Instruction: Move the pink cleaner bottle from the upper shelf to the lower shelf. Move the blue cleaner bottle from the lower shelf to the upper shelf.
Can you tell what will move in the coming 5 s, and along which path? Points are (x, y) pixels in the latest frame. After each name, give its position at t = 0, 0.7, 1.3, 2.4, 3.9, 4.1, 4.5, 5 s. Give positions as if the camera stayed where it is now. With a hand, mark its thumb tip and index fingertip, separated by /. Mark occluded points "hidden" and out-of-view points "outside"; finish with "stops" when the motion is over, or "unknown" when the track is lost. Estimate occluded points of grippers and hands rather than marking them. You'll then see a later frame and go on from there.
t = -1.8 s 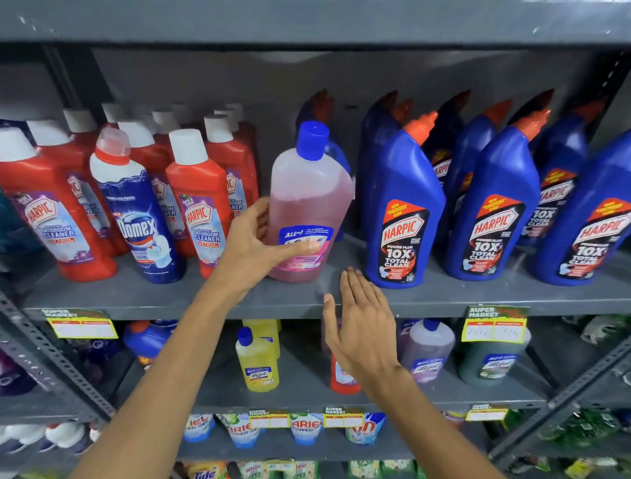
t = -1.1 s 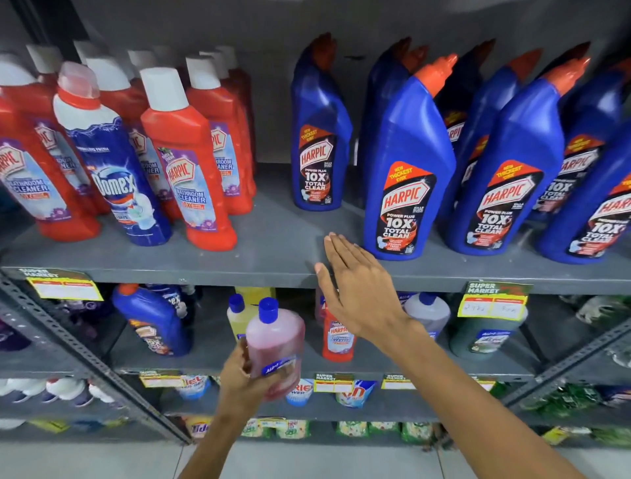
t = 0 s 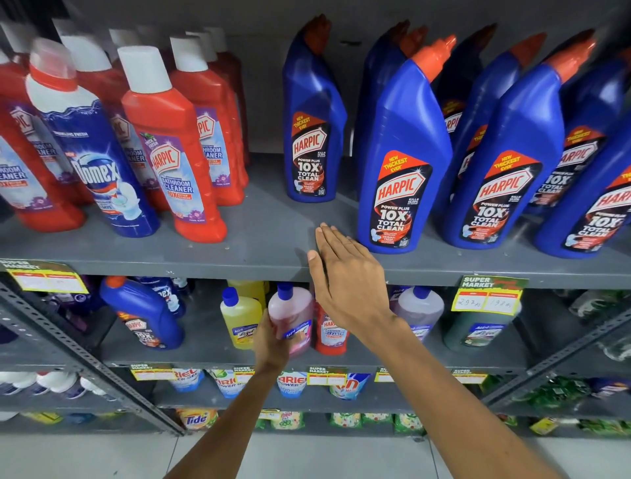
blue Harpic cleaner bottle: (142, 313) (142, 313) (142, 313) (123, 311) (152, 324) (220, 237) (282, 165) (302, 156)
left hand: (292, 332)/(278, 310) (298, 340)/(278, 321) (256, 415)/(238, 403) (138, 344)/(131, 321) (176, 359)/(180, 321) (235, 288)/(226, 233) (288, 203)/(272, 154) (302, 192)/(287, 152)
right hand: (316, 253)/(325, 230) (317, 252)/(327, 230) (314, 253)/(325, 233) (166, 353)/(187, 326) (299, 299)/(312, 262) (338, 270)/(348, 236) (326, 264)/(337, 241) (319, 262)/(339, 243)

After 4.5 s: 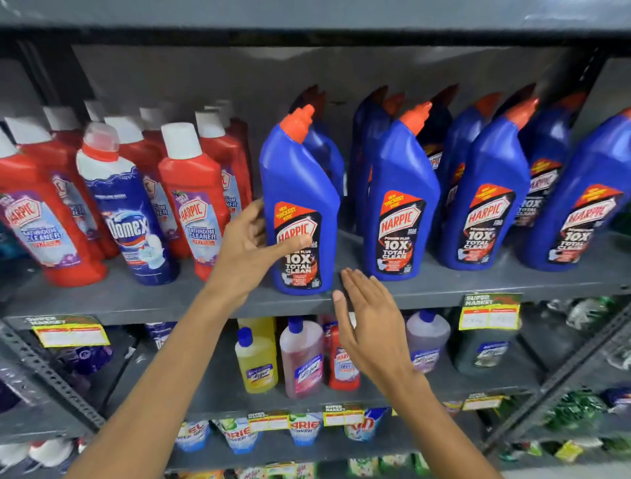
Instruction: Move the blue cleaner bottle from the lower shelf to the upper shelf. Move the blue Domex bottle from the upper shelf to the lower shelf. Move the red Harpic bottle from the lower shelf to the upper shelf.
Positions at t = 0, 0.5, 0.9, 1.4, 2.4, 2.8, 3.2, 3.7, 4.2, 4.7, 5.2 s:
blue Harpic cleaner bottle: (299, 209) (310, 200) stops
blue and white Domex bottle: (126, 209) (126, 209) (126, 209) (126, 209) (123, 208) (1, 330) (125, 381) (147, 365) stops
left hand: (306, 241)/(287, 200) (314, 231)/(298, 197) (315, 231)/(298, 199) (260, 282)/(245, 255) (132, 244)/(118, 215) (40, 386)/(31, 342) (141, 405)/(130, 369) (156, 388)/(144, 363) (153, 392)/(145, 363) (145, 413)/(114, 391) (297, 431)/(291, 416)
right hand: (340, 294)/(347, 273) (333, 293)/(348, 274) (334, 293)/(349, 274) (301, 305)/(309, 272) (159, 305)/(176, 283) (161, 302)/(177, 283) (161, 302)/(177, 283) (162, 301)/(177, 283) (160, 302)/(176, 283) (158, 316)/(165, 289) (356, 400)/(360, 373)

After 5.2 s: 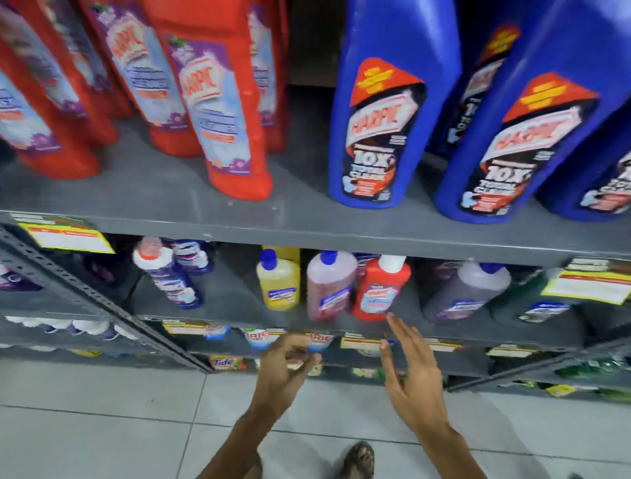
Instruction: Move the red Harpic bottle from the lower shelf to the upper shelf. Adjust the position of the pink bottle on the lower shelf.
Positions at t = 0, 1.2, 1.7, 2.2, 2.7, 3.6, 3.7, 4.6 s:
red Harpic bathroom cleaner bottle: (382, 287) (381, 305) (203, 260) (24, 59) (76, 66) (45, 59) stops
left hand: (319, 359)/(314, 345) (378, 325)/(361, 299) (223, 302)/(204, 256) (54, 122)/(30, 56) (82, 109)/(68, 41) (98, 180)/(36, 73) (98, 215)/(10, 121) (348, 300)/(319, 276)
right hand: (389, 344)/(396, 316) (399, 332)/(399, 309) (320, 311)/(316, 278) (176, 219)/(188, 189) (179, 215)/(194, 191) (182, 223)/(187, 193) (199, 250)/(192, 216) (394, 329)/(404, 307)

